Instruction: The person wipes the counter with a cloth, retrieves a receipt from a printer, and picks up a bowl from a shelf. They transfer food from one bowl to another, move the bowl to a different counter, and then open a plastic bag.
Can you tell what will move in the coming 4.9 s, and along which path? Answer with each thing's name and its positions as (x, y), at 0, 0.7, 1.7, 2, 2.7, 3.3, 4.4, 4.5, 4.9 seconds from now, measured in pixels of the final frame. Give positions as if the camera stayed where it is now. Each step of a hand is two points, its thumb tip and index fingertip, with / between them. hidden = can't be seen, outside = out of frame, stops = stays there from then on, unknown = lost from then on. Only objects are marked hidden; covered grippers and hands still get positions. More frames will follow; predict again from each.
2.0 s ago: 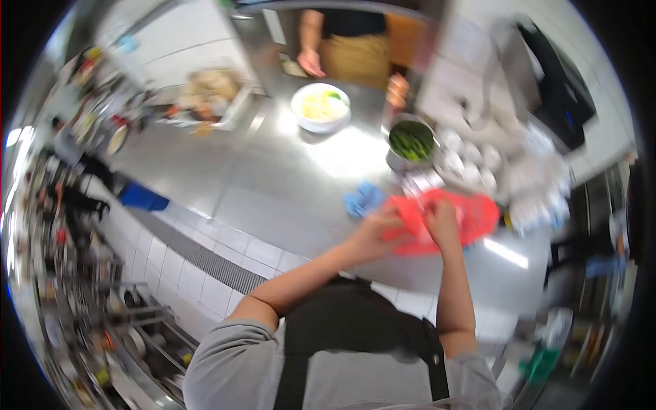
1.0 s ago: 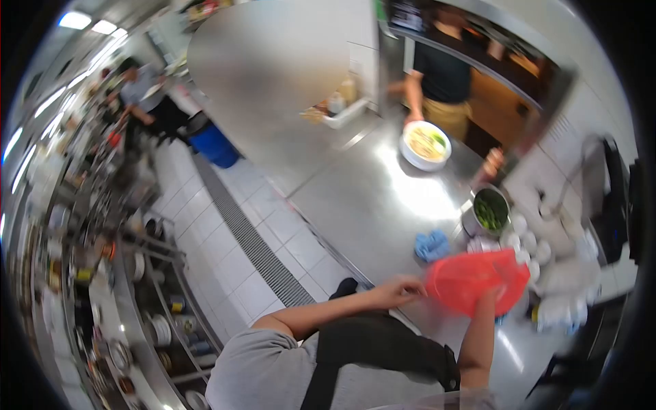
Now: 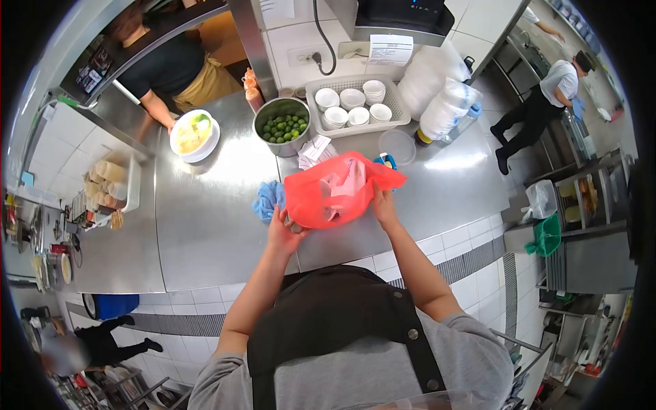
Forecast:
red plastic bag: (336, 191) (345, 180) stops
blue cloth: (269, 200) (271, 209) (202, 318) (206, 249) (270, 221) hidden hidden hidden hidden
left hand: (277, 207)/(292, 205) (277, 227)/(277, 212) (190, 308)/(186, 307) (196, 264)/(194, 258) (211, 347)/(208, 346) (196, 391)/(196, 395) (277, 374)/(282, 374) (270, 373)/(274, 373) (254, 374)/(258, 373)
right hand: (377, 182)/(375, 172) (362, 245)/(365, 243) (335, 252)/(334, 248) (267, 265)/(262, 264) (254, 222)/(252, 216) (135, 304)/(125, 292) stops

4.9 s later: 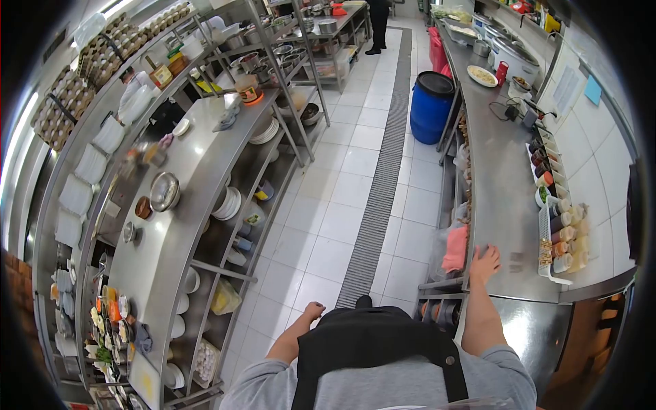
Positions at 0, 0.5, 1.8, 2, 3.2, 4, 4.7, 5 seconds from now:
left hand: (326, 308)/(324, 308) (321, 317)/(316, 322) (378, 320)/(376, 320) (401, 336)/(400, 336) (370, 374)/(370, 369) (365, 376)/(363, 372) (367, 364)/(365, 362) (374, 348)/(371, 342)

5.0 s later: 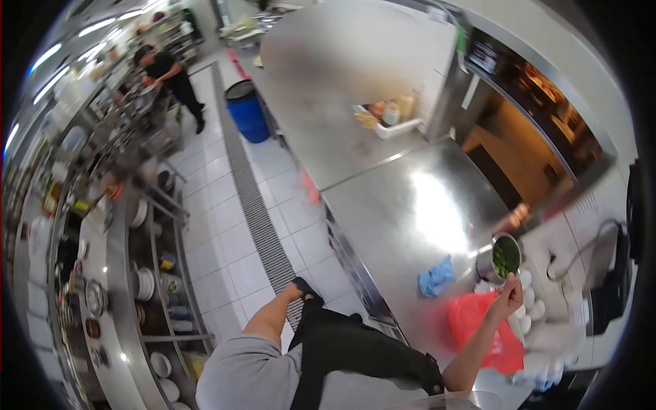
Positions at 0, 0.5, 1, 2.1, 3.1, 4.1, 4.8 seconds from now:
left hand: (303, 292)/(299, 291) (280, 334)/(279, 337) (238, 297)/(239, 299) (234, 332)/(236, 338) (252, 300)/(254, 306) (248, 310)/(252, 315) (257, 316)/(260, 323)
right hand: (513, 275)/(507, 294) (375, 183)/(377, 177) (250, 152)/(250, 131) (301, 149)/(307, 135) (306, 147)/(317, 141) (306, 149)/(316, 144) (300, 150)/(311, 145)

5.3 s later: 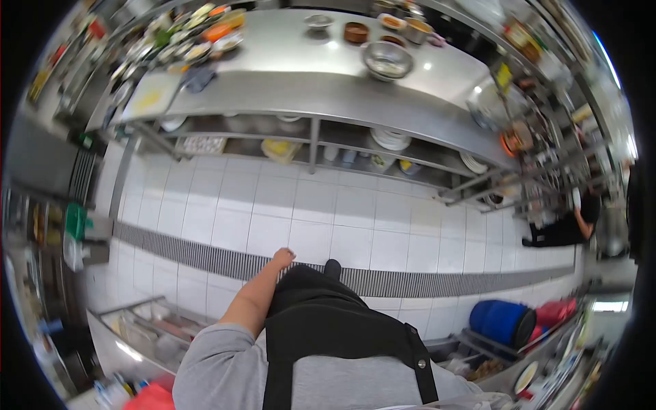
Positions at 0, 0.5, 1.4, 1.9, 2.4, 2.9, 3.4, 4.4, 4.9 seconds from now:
white bowl: hidden hidden (210, 112) (216, 107) (206, 110) (194, 154) (204, 211) (181, 220) (203, 215)
white bowl: hidden hidden (264, 107) (264, 107) (264, 107) (264, 107) (263, 116) (263, 146) (351, 264)
left hand: (295, 257)/(291, 257) (224, 292)/(225, 294) (265, 269)/(269, 266) (278, 280)/(284, 278) (251, 283)/(256, 284) (182, 195)/(188, 194) (202, 224)/(206, 224) (183, 240)/(186, 239) (193, 218)/(200, 220)
right hand: (407, 333)/(407, 341) (285, 148)/(290, 151) (217, 118)/(217, 104) (220, 108)/(222, 104) (212, 108)/(213, 102) (210, 155)/(206, 155) (249, 140)/(253, 126) (269, 166)/(264, 162) (344, 269)/(349, 269)

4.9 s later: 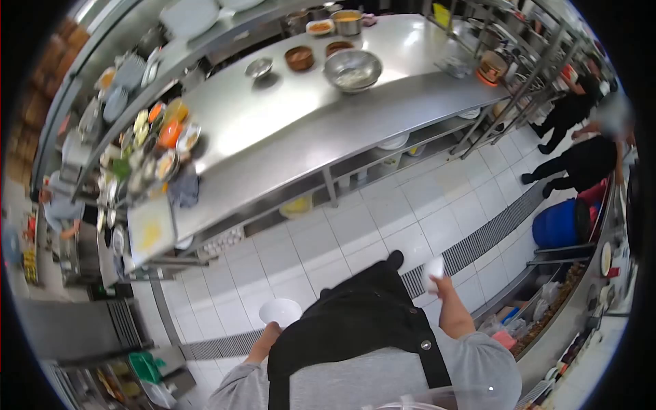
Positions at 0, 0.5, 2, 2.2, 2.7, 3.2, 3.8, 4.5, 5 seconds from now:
white bowl: (280, 313) (371, 213) (414, 31) (414, 31) (413, 34) hidden hidden (396, 25) (396, 25)
white bowl: (434, 273) (483, 278) (448, 36) (439, 37) stops
left hand: (270, 320)/(277, 316) (353, 226)/(358, 223) (431, 67)/(431, 72) (440, 70)/(437, 73) (447, 79)/(443, 79) (450, 79)/(448, 79) (456, 81)/(450, 78) (470, 79)/(470, 83) (448, 209)/(447, 215)
right hand: (430, 280)/(433, 277) (481, 280)/(478, 279) (455, 43)/(454, 41) (445, 41)/(443, 41) (426, 34)/(421, 30) (416, 26)/(412, 23) (457, 46)/(452, 37) (493, 98)/(492, 100) (490, 100)/(487, 87)

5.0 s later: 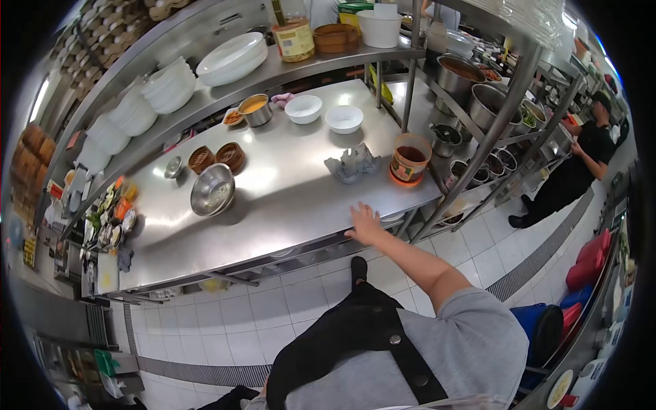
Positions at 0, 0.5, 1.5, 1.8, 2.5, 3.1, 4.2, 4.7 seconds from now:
left hand: (297, 335)/(295, 340) (291, 312)/(292, 315) (317, 328)/(317, 329) (324, 342)/(320, 341) (323, 341)/(321, 347) (323, 363)/(321, 366) (300, 373)/(297, 369) outside
right hand: (349, 232)/(352, 211) (338, 240)/(337, 232) (399, 303)/(402, 299) (411, 309)/(413, 305) (419, 312)/(418, 310) (408, 304)/(406, 303) (348, 356)/(345, 355) (437, 395)/(438, 392)

